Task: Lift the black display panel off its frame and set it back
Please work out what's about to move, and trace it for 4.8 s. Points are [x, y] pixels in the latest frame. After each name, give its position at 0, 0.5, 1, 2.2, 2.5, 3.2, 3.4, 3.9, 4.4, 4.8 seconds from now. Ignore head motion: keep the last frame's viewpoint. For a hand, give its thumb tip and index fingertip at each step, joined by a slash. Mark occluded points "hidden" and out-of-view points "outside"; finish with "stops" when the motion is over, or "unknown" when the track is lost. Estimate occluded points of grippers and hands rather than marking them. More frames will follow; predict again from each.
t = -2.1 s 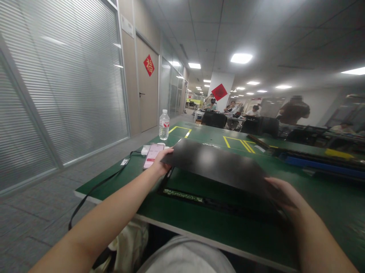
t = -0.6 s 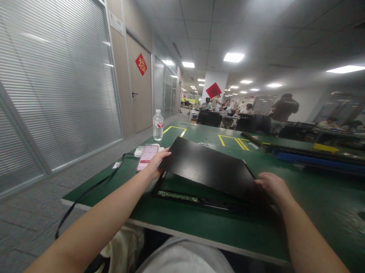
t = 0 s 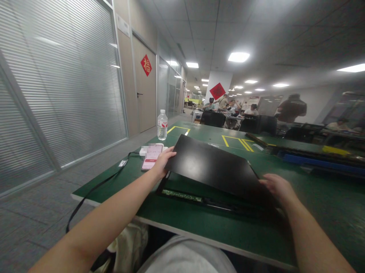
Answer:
left hand: [177, 155]/[180, 147] [179, 157]/[180, 149] [179, 158]/[179, 152] [182, 158]/[181, 152] [182, 158]/[182, 152] [180, 158]/[184, 154] [180, 157]/[182, 154] stops
right hand: [263, 177]/[264, 176] [264, 178]/[264, 177] [264, 178]/[264, 179] [265, 180]/[262, 180] [264, 189]/[259, 185] [261, 189]/[257, 184] [261, 188]/[258, 185] [260, 187]/[259, 185] [261, 184]/[260, 184] [260, 184]/[259, 182]

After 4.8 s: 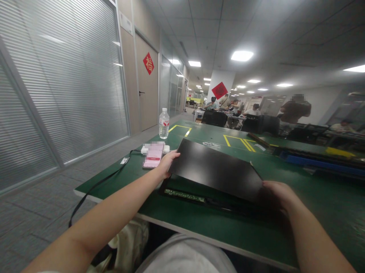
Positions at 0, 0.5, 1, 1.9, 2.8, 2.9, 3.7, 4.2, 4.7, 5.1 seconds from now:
left hand: [181, 155]/[184, 150] [183, 157]/[185, 150] [182, 158]/[185, 151] [183, 159]/[186, 153] [184, 158]/[185, 152] [183, 158]/[185, 152] [184, 157]/[185, 149] [182, 161]/[181, 153] [185, 161]/[179, 154] [185, 163]/[180, 154]

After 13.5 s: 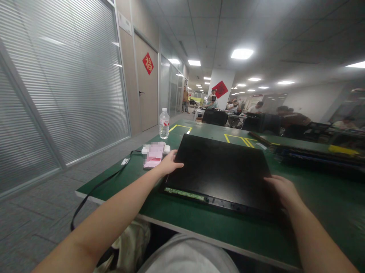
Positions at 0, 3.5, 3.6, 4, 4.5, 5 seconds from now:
black display panel: [219, 170] [215, 173] [215, 171] [211, 172] stops
left hand: [185, 166]/[182, 153] [184, 162]/[182, 155] [183, 159]/[181, 153] [178, 155]/[176, 153] [178, 158]/[176, 155] [178, 159]/[176, 156]
right hand: [264, 178]/[267, 177] [260, 183]/[259, 181] stops

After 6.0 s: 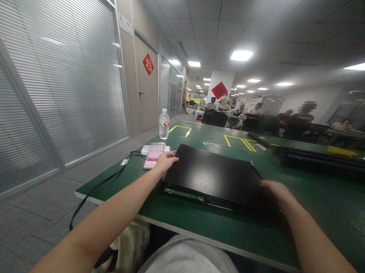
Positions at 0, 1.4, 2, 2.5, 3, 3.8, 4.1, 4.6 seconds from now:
left hand: [179, 159]/[177, 157] [181, 154]/[182, 148] [180, 155]/[181, 147] [180, 156]/[181, 147] [182, 159]/[182, 149] [183, 161]/[183, 151] stops

